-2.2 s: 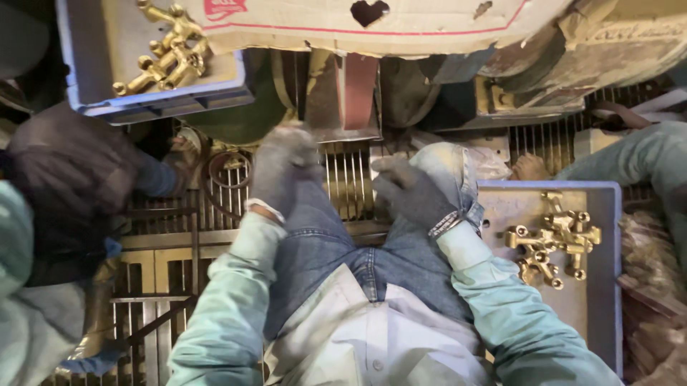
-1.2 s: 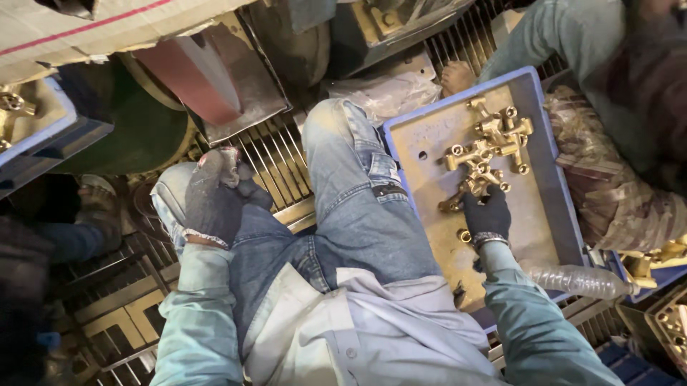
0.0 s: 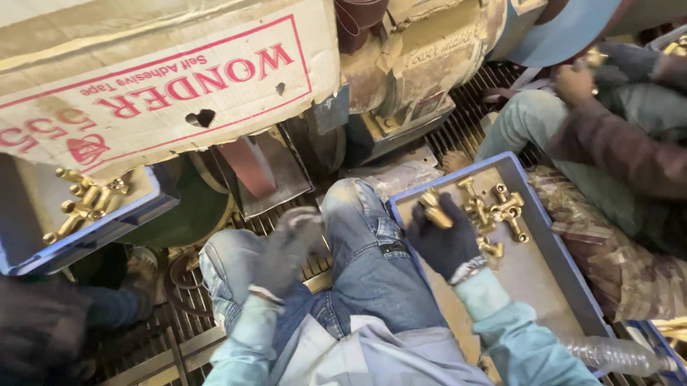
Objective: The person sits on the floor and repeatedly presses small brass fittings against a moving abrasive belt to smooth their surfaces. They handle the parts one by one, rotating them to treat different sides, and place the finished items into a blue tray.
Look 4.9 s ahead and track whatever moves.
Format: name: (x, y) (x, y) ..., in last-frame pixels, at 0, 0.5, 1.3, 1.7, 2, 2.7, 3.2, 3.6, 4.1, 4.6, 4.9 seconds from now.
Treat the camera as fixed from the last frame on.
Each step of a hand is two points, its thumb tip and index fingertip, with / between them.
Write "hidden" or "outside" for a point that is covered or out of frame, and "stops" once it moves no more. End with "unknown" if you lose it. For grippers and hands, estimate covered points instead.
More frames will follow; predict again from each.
brass cross-shaped fitting: (436, 211) (316, 198) (288, 204) (291, 204) (292, 204) (297, 203) (312, 195) (277, 216) (271, 214) (270, 216) (267, 222)
left hand: (319, 232)/(314, 213) (294, 227)/(288, 212) (243, 208)/(265, 218) (250, 209)/(271, 219) (253, 222)/(275, 227) (285, 211)/(295, 214) (331, 212)/(315, 202) (246, 230)/(264, 239) (249, 227)/(254, 226) (260, 222)/(259, 226) (269, 219)/(260, 223)
right hand: (445, 200)/(430, 204) (333, 210)/(318, 193) (329, 185)/(319, 189) (330, 189)/(325, 192) (328, 190)/(325, 194) (323, 197)/(325, 192) (307, 194)/(318, 188) (319, 196)/(316, 196) (312, 196)/(305, 201) (299, 234)/(301, 231) (291, 236)/(296, 231)

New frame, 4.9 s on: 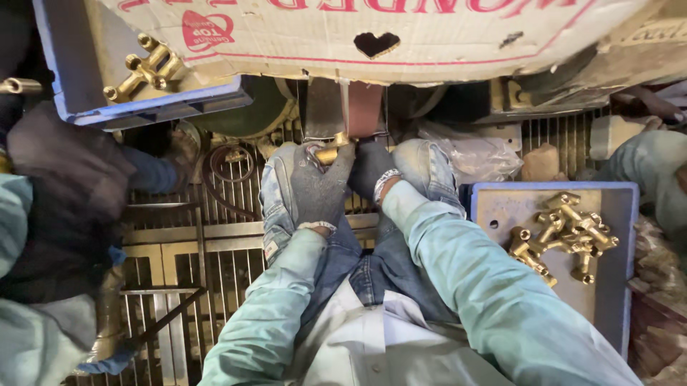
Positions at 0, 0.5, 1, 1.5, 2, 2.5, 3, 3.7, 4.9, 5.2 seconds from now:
brass cross-shaped fitting: (337, 148) (377, 160) (373, 138) (375, 138) (371, 133) (375, 130) (388, 155) (350, 143) (343, 137) (347, 137)
left hand: (345, 147)/(331, 146) (324, 139)/(342, 153) (355, 158)/(348, 140) (329, 125)/(340, 133) (326, 123)/(342, 132) (334, 131)/(339, 132) (339, 175)/(323, 142) (321, 141)/(315, 136) (310, 124)/(319, 137) (307, 126)/(315, 134)
right hand: (345, 165)/(351, 160) (420, 153)/(410, 154) (410, 137)/(407, 147) (415, 127)/(407, 137) (412, 145)/(407, 134) (410, 140)/(407, 128) (423, 161)/(421, 134) (387, 134)/(373, 136) (391, 157)/(388, 148) (391, 129)/(382, 135)

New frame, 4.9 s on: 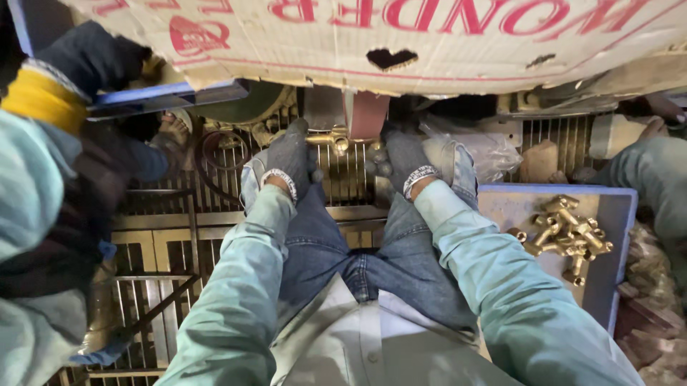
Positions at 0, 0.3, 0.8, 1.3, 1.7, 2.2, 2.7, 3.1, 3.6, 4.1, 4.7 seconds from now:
brass cross-shaped fitting: (338, 139) (342, 140) (337, 175) (389, 206) (388, 155) (376, 143) (377, 142) (378, 134) (383, 135) (363, 157) (352, 143)
left hand: (305, 126)/(314, 139) (302, 129)/(310, 137) (293, 151)/(309, 161) (332, 189)/(343, 188) (333, 144)/(348, 163) (362, 152)/(358, 139) (330, 129)/(344, 133) (331, 128)/(342, 137) (328, 124)/(337, 125) (322, 160)/(319, 144) (324, 140)/(319, 137)
right hand: (386, 159)/(384, 150) (387, 134)/(378, 140) (386, 181)/(387, 170) (381, 255)/(372, 241) (433, 147)/(418, 146) (408, 143)/(406, 140) (416, 136)/(410, 137) (411, 119)/(411, 109) (418, 135)/(418, 125) (412, 135)/(394, 141) (369, 153)/(373, 147)

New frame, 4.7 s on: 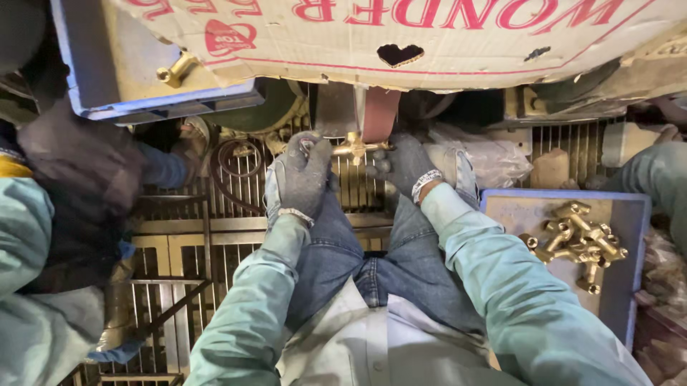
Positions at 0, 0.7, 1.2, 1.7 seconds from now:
brass cross-shaped fitting: (354, 148) (344, 144) (353, 155) (395, 174)
left hand: (326, 144)/(321, 142) (318, 138)/(318, 136) (309, 144)/(318, 142) (376, 200)/(374, 175)
right hand: (371, 158)/(375, 152) (386, 162)/(383, 145) (402, 153)/(399, 138) (391, 201)/(397, 160)

